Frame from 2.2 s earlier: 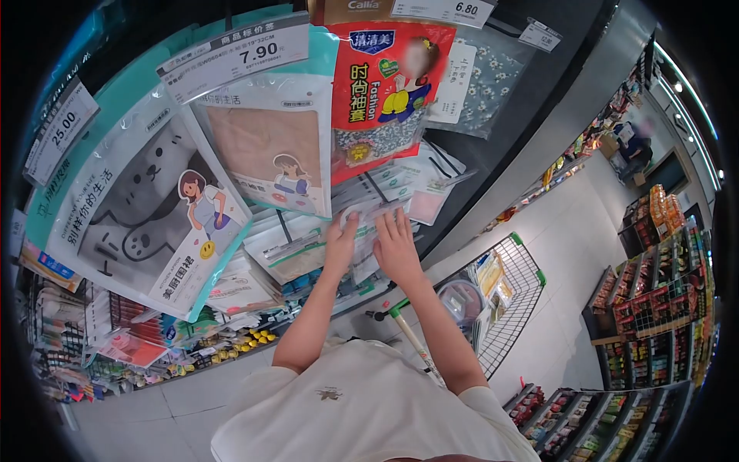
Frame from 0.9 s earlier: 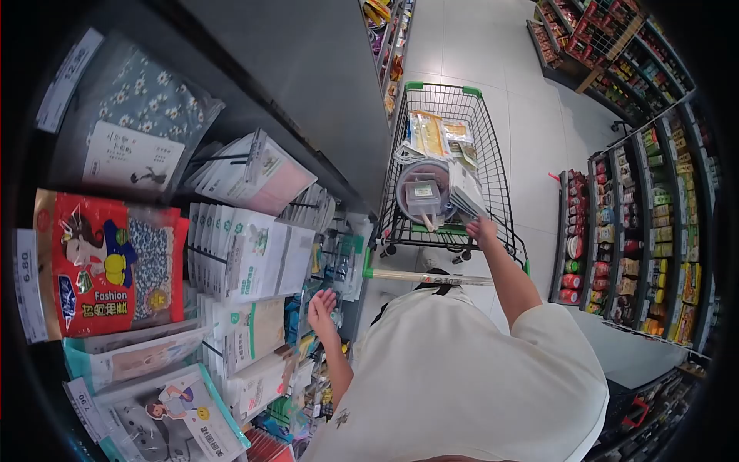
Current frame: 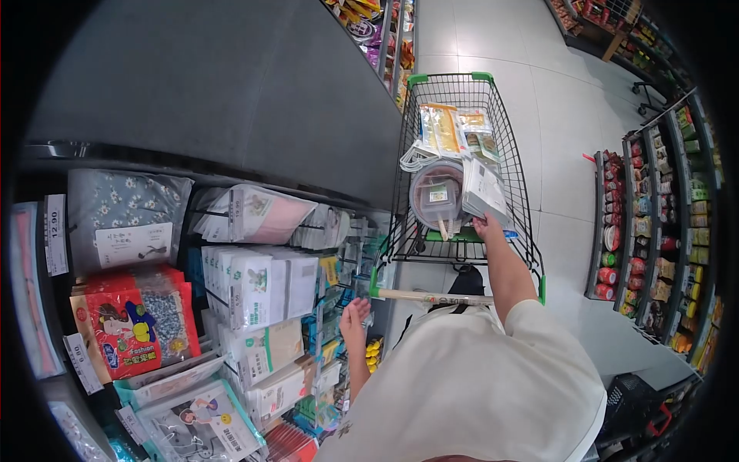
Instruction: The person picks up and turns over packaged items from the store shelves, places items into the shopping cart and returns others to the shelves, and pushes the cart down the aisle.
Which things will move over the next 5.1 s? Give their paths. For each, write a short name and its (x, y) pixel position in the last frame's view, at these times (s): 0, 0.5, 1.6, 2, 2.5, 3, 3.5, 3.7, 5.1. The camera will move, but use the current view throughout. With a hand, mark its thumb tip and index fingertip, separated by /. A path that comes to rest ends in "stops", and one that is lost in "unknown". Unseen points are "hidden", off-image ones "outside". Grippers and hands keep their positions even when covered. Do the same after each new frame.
shopping cart with green trim: (456, 182) (456, 182) (456, 182) (456, 182) (449, 190) (446, 218) (438, 259) (430, 285) (412, 393)
white cloth packet with panda print: (486, 189) (488, 193) (477, 194) (473, 196) (464, 212) (462, 236) (455, 264) (457, 280) (397, 419)
left hand: (350, 305)/(359, 299) (361, 300)/(368, 294) (366, 309)/(372, 301) (361, 320)/(365, 312) (390, 310)/(386, 300) (390, 314)/(384, 306) (384, 330)/(380, 324) (383, 344)/(379, 341) (384, 409)/(371, 395)
right hand: (487, 209)/(483, 212) (485, 219)/(485, 217) (490, 216)/(492, 216) (484, 221)/(487, 218) (476, 232)/(479, 227) (475, 257)/(480, 251) (467, 283)/(473, 280) (466, 297)/(471, 293) (399, 416)/(406, 410)

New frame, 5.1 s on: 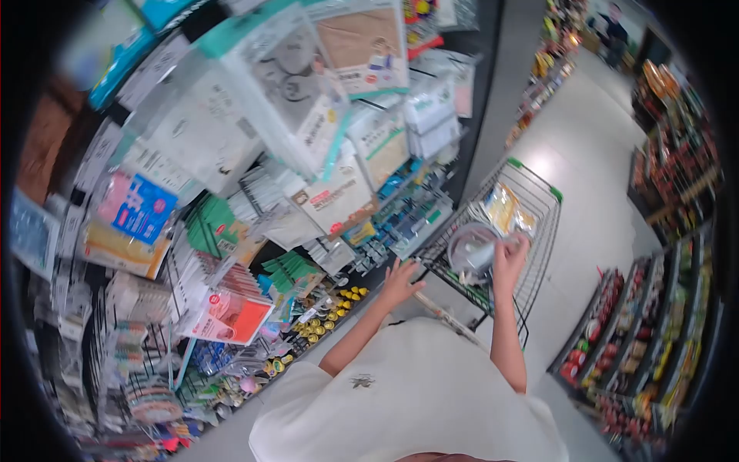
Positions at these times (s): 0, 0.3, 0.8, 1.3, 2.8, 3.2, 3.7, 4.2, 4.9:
white cloth packet with panda print: (486, 254) (461, 237) (418, 255) (391, 251) (223, 146) (217, 145) (218, 145) (212, 127) (195, 129)
left hand: (424, 286)/(418, 264) (440, 273)/(436, 244) (391, 244)/(400, 243) (354, 239)/(360, 231) (143, 110)/(153, 98) (143, 107)/(155, 98) (149, 108)/(159, 99) (172, 153)/(138, 141) (257, 123)/(224, 81)
right hand: (500, 242)/(512, 234) (469, 237)/(469, 229) (467, 229)/(473, 220) (425, 243)/(425, 240) (312, 193)/(303, 165) (297, 195)/(285, 167) (292, 201)/(280, 174) (299, 207)/(289, 171) (353, 200)/(345, 177)

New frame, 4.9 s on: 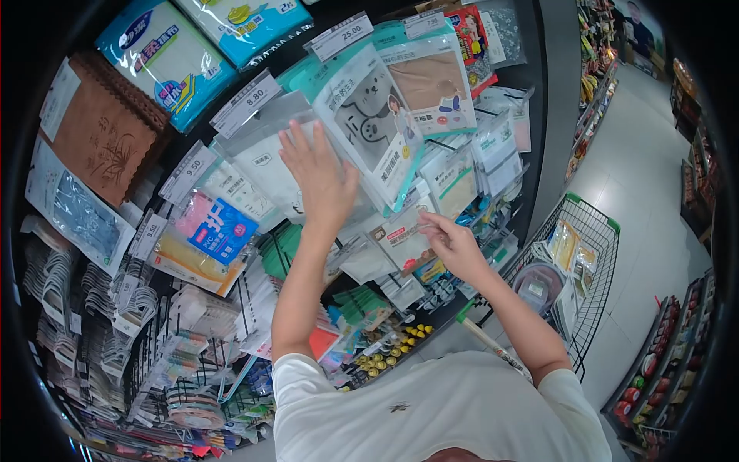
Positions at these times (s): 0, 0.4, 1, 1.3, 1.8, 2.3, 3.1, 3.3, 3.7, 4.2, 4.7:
white cloth packet with panda print: (286, 162) (263, 164) (278, 162) (270, 161) (266, 160) (272, 158) (289, 169) stops
left hand: (345, 161)/(316, 121) (316, 163)/(299, 129) (325, 158)/(334, 132) (316, 157)/(331, 140) (315, 160)/(321, 145) (318, 148)/(323, 122) (401, 258)/(402, 241) (427, 304)/(430, 297) (459, 314)/(460, 309) (493, 314)/(494, 309) (500, 313)/(501, 308)
right hand: (433, 235)/(425, 214) (379, 255)/(369, 223) (367, 206)/(369, 175) (359, 214)/(350, 183) (348, 208)/(353, 168) (355, 207)/(368, 165) (502, 271)/(497, 283) (554, 313)/(561, 308) (560, 330)/(565, 326) (563, 325)/(566, 321) (572, 319)/(573, 318)

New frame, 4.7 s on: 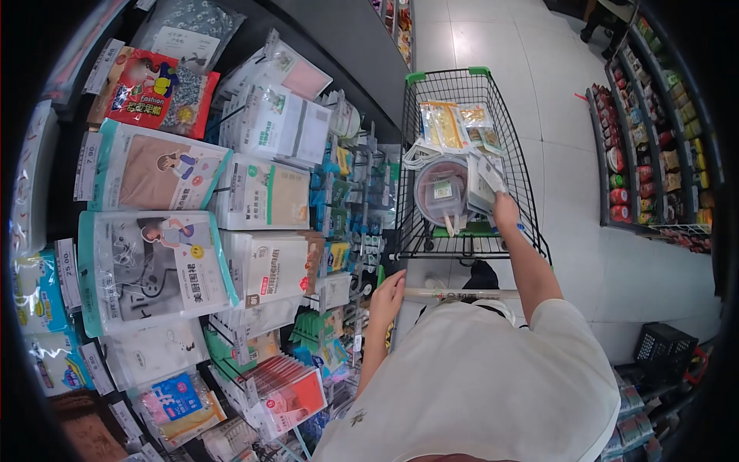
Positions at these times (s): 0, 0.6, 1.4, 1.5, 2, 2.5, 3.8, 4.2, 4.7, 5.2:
white cloth packet with panda print: (491, 177) (440, 196) (338, 312) (333, 327) (198, 390) (162, 370) (154, 362) (151, 376) (148, 371) (146, 363)
left hand: (402, 280)/(402, 271) (416, 284)/(409, 264) (358, 322)/(337, 303) (343, 326)/(327, 308) (166, 399)/(165, 385) (124, 389)/(123, 374) (146, 373)/(131, 387) (145, 327)/(114, 346) (136, 346)/(114, 348) (133, 330)/(130, 337)
right hand: (497, 201)/(498, 199) (445, 200)/(447, 203) (346, 291)/(346, 288) (336, 307)/(333, 296) (344, 305)/(332, 279) (348, 299)/(333, 277) (353, 285)/(340, 263) (358, 282)/(343, 258) (371, 275)/(360, 252) (405, 244)/(398, 223)

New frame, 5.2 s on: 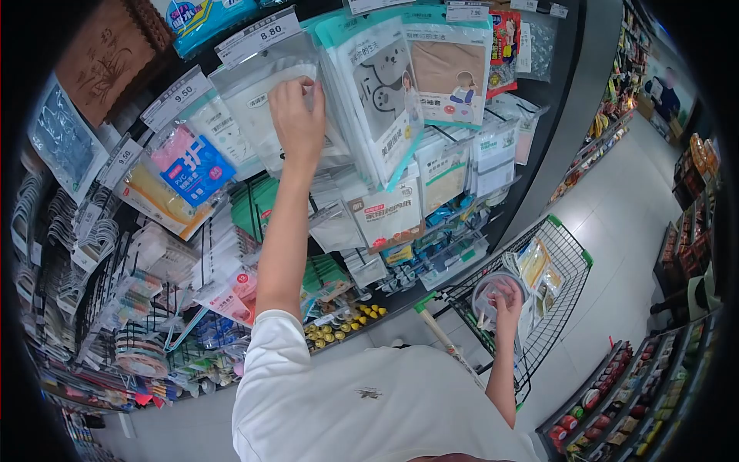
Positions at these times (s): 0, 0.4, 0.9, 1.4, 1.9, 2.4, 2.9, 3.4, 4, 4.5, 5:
white cloth packet with panda print: hidden hidden (531, 320) (529, 319) (531, 315) (521, 302) (499, 305) stops
stack of white cloth packets: (525, 320) (525, 320) (524, 322) (523, 322) (527, 317) (520, 305) (500, 310) stops
left hand: (320, 87)/(310, 85) (329, 90)/(321, 82) (330, 153)/(328, 136) (395, 284)/(399, 276) (413, 302)/(414, 296) (433, 306)/(435, 299) (426, 308)/(428, 301) (426, 310)/(427, 304) (428, 315)/(430, 308) stops
right hand: (500, 294)/(507, 280) (506, 314)/(513, 304) (509, 342)/(518, 339) (510, 342)/(516, 339) (520, 338)/(520, 338) (505, 307)/(508, 308) (476, 307)/(477, 307) (469, 314)/(470, 314) stops

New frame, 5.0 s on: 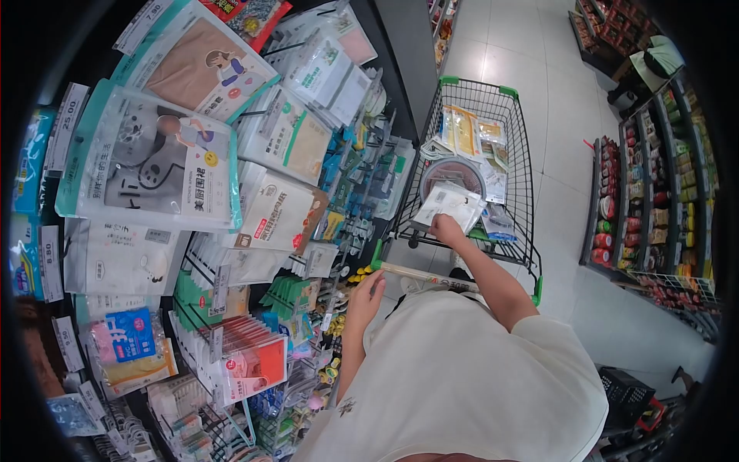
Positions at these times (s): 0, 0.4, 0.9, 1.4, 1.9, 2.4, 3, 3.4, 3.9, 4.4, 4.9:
white cloth packet with panda print: (450, 207) (437, 196) (379, 229) (378, 225) (330, 239) (243, 275) (130, 270) (126, 264) (125, 260) (121, 253) (120, 261)
left hand: (383, 282)/(381, 270) (389, 277)/(383, 258) (397, 267)/(369, 230) (366, 260)/(361, 239) (297, 268)/(302, 252) (184, 295)/(182, 279) (73, 289)/(75, 271) (67, 281)/(69, 269) (66, 270)/(68, 261) (85, 281)/(68, 294) (89, 287)/(75, 289)
right hand: (430, 232)/(435, 229) (421, 199)/(427, 201) (372, 230)/(377, 231) (365, 238)/(367, 237) (377, 239)/(382, 202) (359, 271)/(344, 248) (359, 271)/(345, 246) (362, 267)/(351, 242) (366, 261)/(355, 237) (375, 252)/(365, 229) (411, 234)/(406, 215)

